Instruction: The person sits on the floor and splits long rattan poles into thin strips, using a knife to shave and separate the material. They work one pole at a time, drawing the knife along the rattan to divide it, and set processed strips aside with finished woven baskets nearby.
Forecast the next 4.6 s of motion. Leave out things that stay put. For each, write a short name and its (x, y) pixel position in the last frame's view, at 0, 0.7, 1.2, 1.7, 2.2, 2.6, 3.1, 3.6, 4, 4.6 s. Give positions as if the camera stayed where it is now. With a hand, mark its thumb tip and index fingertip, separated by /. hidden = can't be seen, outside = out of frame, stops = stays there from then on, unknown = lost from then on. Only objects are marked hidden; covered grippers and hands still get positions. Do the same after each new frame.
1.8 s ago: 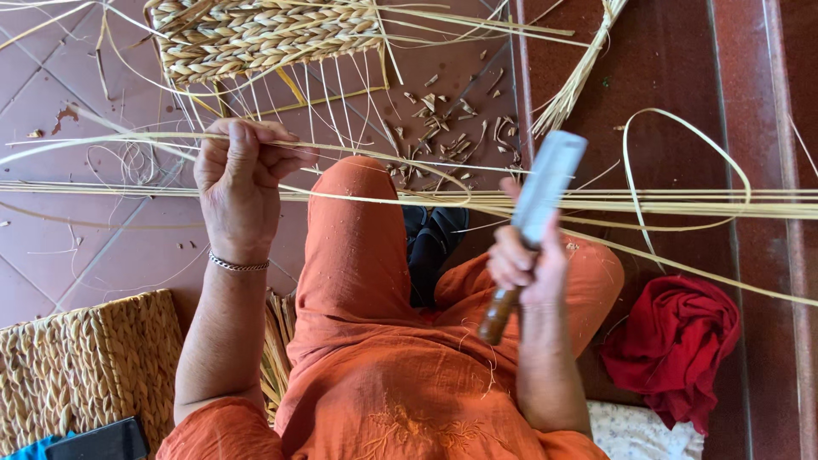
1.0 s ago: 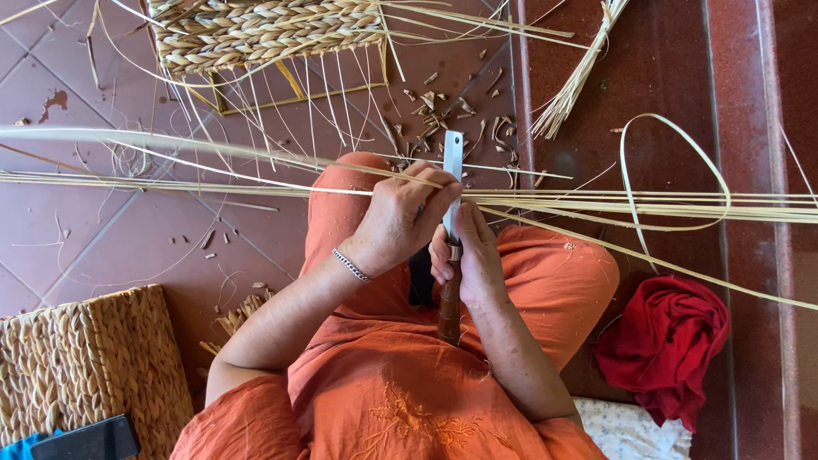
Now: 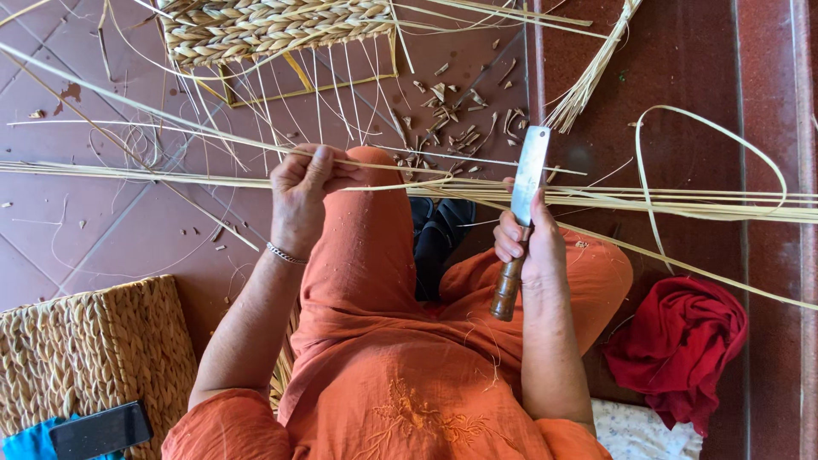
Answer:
knife with wooden handle: (521, 217) (549, 213) (590, 211) (471, 227) (460, 224) (475, 234) (478, 246) (485, 257) (472, 262) (491, 258)
long thin rattan strip: (335, 161) (298, 176) (239, 163) (275, 161) (447, 178) (448, 169) (432, 182) (463, 224) (458, 231) (458, 233)
left hand: (320, 150)/(337, 157) (267, 163)/(283, 169) (197, 150)/(214, 153) (226, 152)/(246, 154) (429, 235)/(416, 159) (455, 177)/(452, 177) (433, 184)/(433, 178) (444, 226)/(443, 226) (444, 233)/(437, 239) (442, 237)/(437, 238)
right hand: (545, 189)/(505, 186) (578, 187)/(541, 183) (626, 188)/(586, 176) (500, 202)/(454, 188) (476, 205)/(443, 204) (502, 209)/(468, 248) (500, 221)/(461, 223) (510, 231)/(457, 220) (496, 238)/(448, 230) (517, 238)/(467, 225)

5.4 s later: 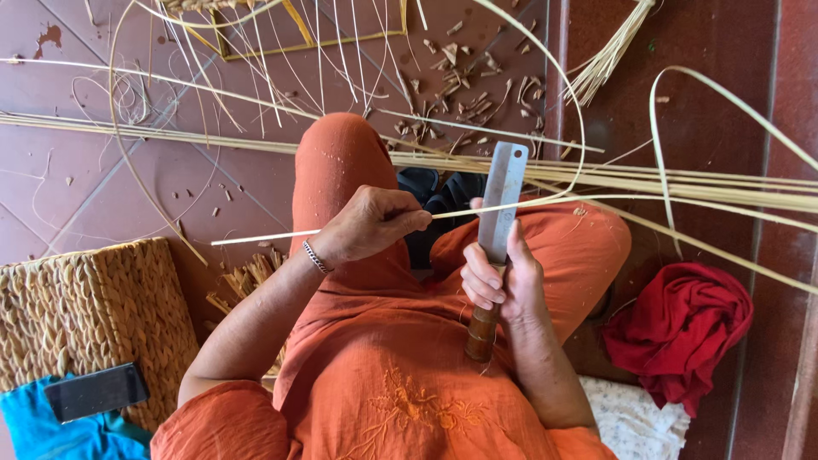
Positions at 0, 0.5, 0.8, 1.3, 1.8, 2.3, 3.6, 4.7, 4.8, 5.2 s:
knife with wooden handle: (493, 244) (464, 260) (467, 259) (473, 256) (455, 260) (461, 261) (457, 263) (451, 261) (446, 261) (454, 257)
long thin rattan strip: (447, 215) (458, 224) (450, 224) (437, 225) (453, 224) (436, 229) (431, 233) (430, 231) (432, 230) (419, 227)
left hand: (429, 218)/(420, 225) (442, 230)/(438, 229) (428, 228)/(421, 233) (419, 230)/(414, 236) (439, 229)/(437, 230) (416, 233)/(412, 239) (413, 236)/(404, 242) (413, 237)/(400, 247) (416, 237)/(399, 249) (403, 233)/(398, 243)
right hand: (521, 221)/(469, 202) (485, 238)/(437, 238) (492, 231)/(442, 213) (502, 229)/(441, 219) (478, 237)/(442, 258) (483, 234)/(426, 225) (480, 240)/(431, 230) (470, 231)/(419, 233) (464, 233)/(417, 237) (469, 229)/(421, 223)

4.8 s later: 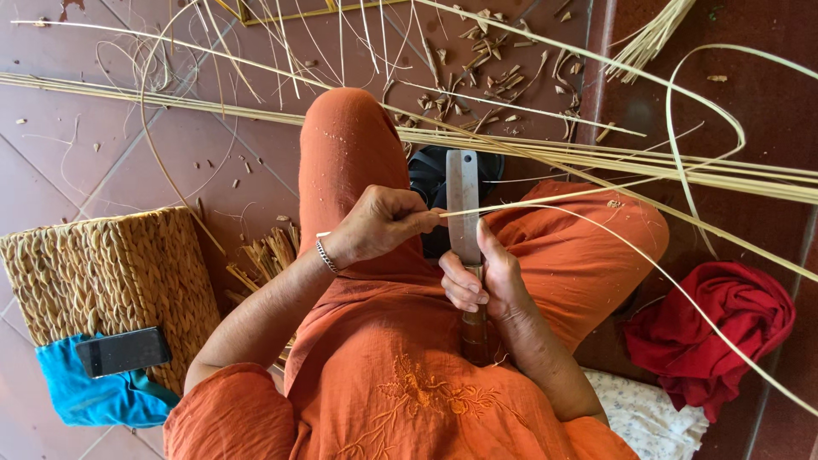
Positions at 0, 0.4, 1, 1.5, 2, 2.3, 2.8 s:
knife with wooden handle: (467, 247) (475, 243) (457, 248) (474, 244) (460, 244) (447, 235) (419, 223)
long thin rattan strip: (454, 213) (441, 210) (450, 211) (444, 211) (444, 210) (442, 198) (508, 145)
left hand: (436, 220)/(419, 231) (424, 216)/(417, 225) (434, 216)/(430, 223) (425, 219)/(419, 229) (425, 219)/(418, 232) (413, 195)/(403, 152) (493, 165)/(491, 171)
right hand: (488, 218)/(437, 220) (493, 214)/(443, 206) (478, 220)/(433, 219) (496, 214)/(433, 211) (482, 214)/(431, 212) (466, 206)/(421, 213) (426, 190)/(428, 247)

